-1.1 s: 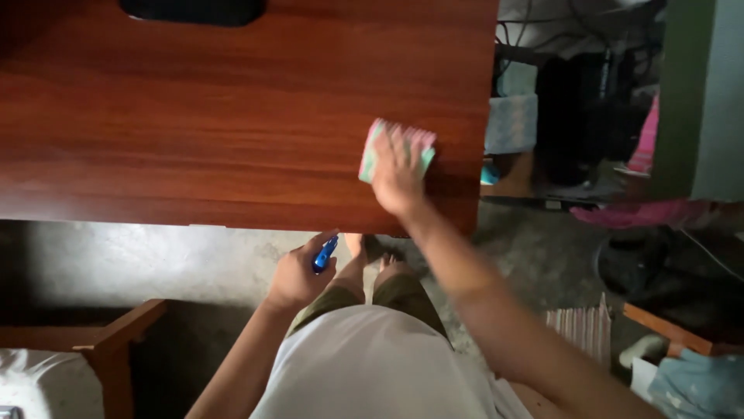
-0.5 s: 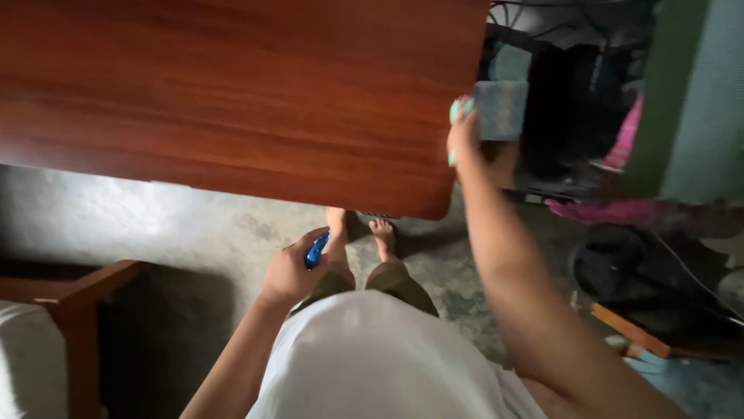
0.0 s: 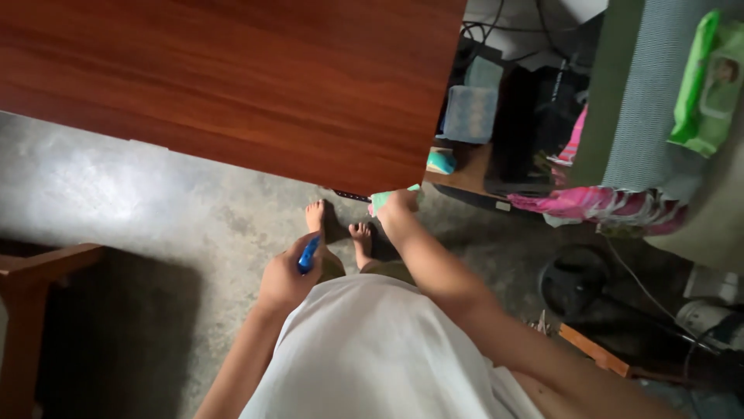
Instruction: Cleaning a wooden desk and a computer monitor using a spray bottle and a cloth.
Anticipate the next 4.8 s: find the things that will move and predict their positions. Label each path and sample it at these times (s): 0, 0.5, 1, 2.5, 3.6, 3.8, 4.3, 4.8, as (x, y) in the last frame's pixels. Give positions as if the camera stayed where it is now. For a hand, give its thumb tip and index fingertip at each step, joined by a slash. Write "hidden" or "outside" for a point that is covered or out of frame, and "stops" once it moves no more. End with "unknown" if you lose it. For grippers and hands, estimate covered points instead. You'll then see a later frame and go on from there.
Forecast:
green and pink cloth: (393, 198) (408, 120) (433, 25) (312, 53) (57, 60) outside outside outside
spray bottle with blue nozzle: (308, 255) (258, 204) (274, 150) (327, 114) (67, 177) (12, 170) outside outside
left hand: (317, 259)/(315, 234) (268, 214)/(267, 185) (284, 156)/(281, 129) (337, 118)/(324, 98) (77, 173)/(60, 160) (21, 171)/(8, 155) outside outside
right hand: (414, 180)/(416, 183) (408, 115)/(409, 125) (433, 17)/(433, 32) (308, 95)/(285, 58) (69, 84)/(35, 84) (4, 86)/outside outside outside

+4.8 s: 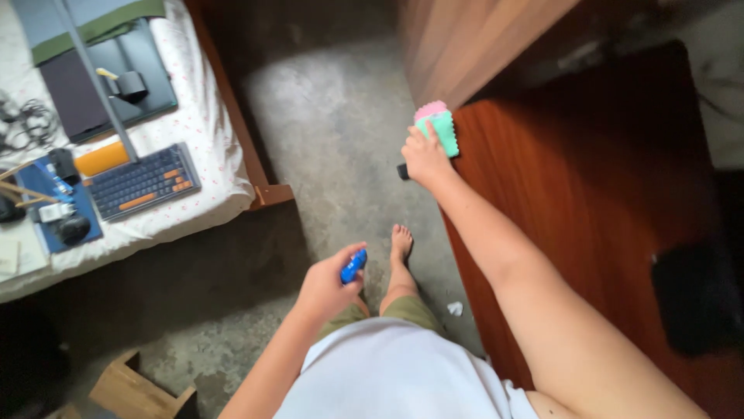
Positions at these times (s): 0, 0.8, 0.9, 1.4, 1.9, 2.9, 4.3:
green and pink cloth: (436, 130) (477, 318) (482, 346) outside outside outside outside
spray bottle with blue nozzle: (353, 267) (393, 344) (399, 368) outside outside outside outside
left hand: (359, 276)/(363, 245) (386, 348)/(410, 325) (392, 369)/(417, 348) outside outside outside outside
right hand: (409, 157)/(410, 154) (468, 311)/(489, 302) (472, 337)/(495, 330) outside outside outside outside

